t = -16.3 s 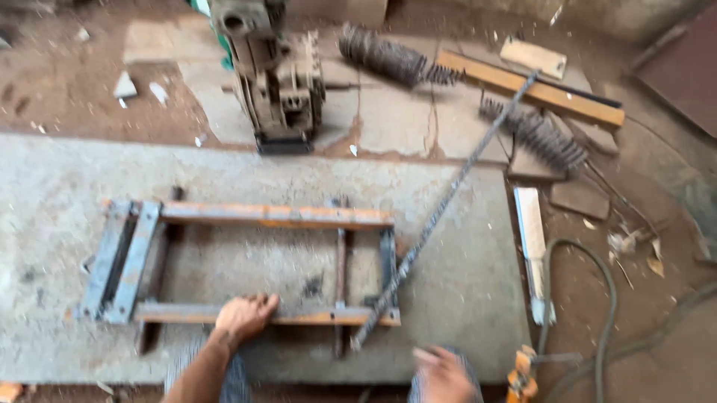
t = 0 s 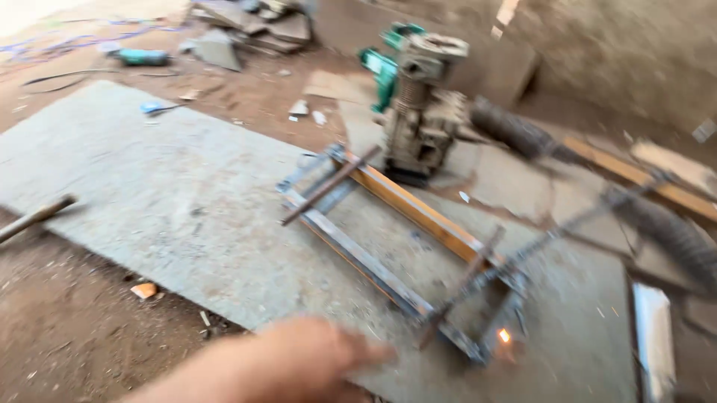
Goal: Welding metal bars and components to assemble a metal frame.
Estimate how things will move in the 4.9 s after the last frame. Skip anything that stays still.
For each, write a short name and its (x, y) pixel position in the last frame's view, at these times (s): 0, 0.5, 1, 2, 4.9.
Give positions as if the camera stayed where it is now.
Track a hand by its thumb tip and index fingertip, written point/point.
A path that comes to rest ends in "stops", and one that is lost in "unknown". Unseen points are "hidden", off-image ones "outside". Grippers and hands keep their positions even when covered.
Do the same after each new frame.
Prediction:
orange welding electrode holder: hidden hidden (300, 217) (326, 169) (324, 170)
left hand: (357, 386)/(372, 347) (183, 230)/(171, 217) (189, 243)/(174, 229) (206, 251)/(195, 239) unknown

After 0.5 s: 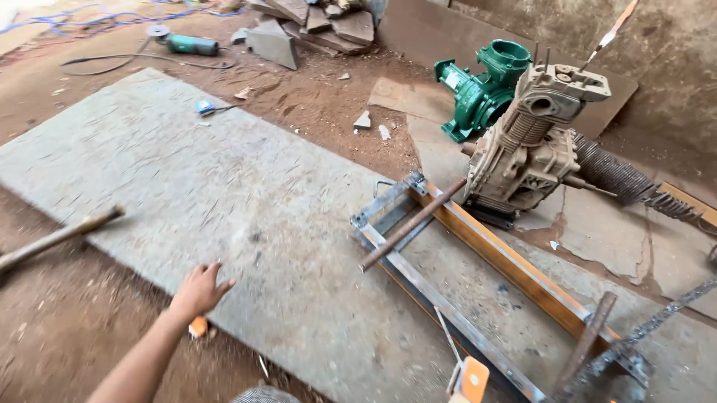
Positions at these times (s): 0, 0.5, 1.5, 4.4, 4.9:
orange welding electrode holder: hidden (400, 298) (429, 238) (420, 236) (422, 239)
left hand: (235, 280)/(220, 260) (233, 289)/(217, 270) (247, 296)/(235, 280) unknown

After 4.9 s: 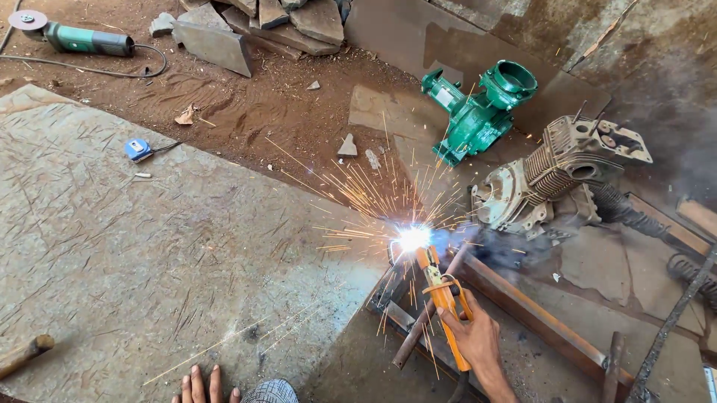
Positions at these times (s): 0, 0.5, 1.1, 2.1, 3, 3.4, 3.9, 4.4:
orange welding electrode holder: (443, 299) (439, 301) (428, 311) (429, 314) (427, 310) (427, 307) stops
right hand: (440, 312)/(467, 290) (438, 315)/(462, 288) (429, 329)/(453, 300) (431, 332)/(459, 301) (428, 331)/(453, 301) (429, 326)/(454, 298) stops

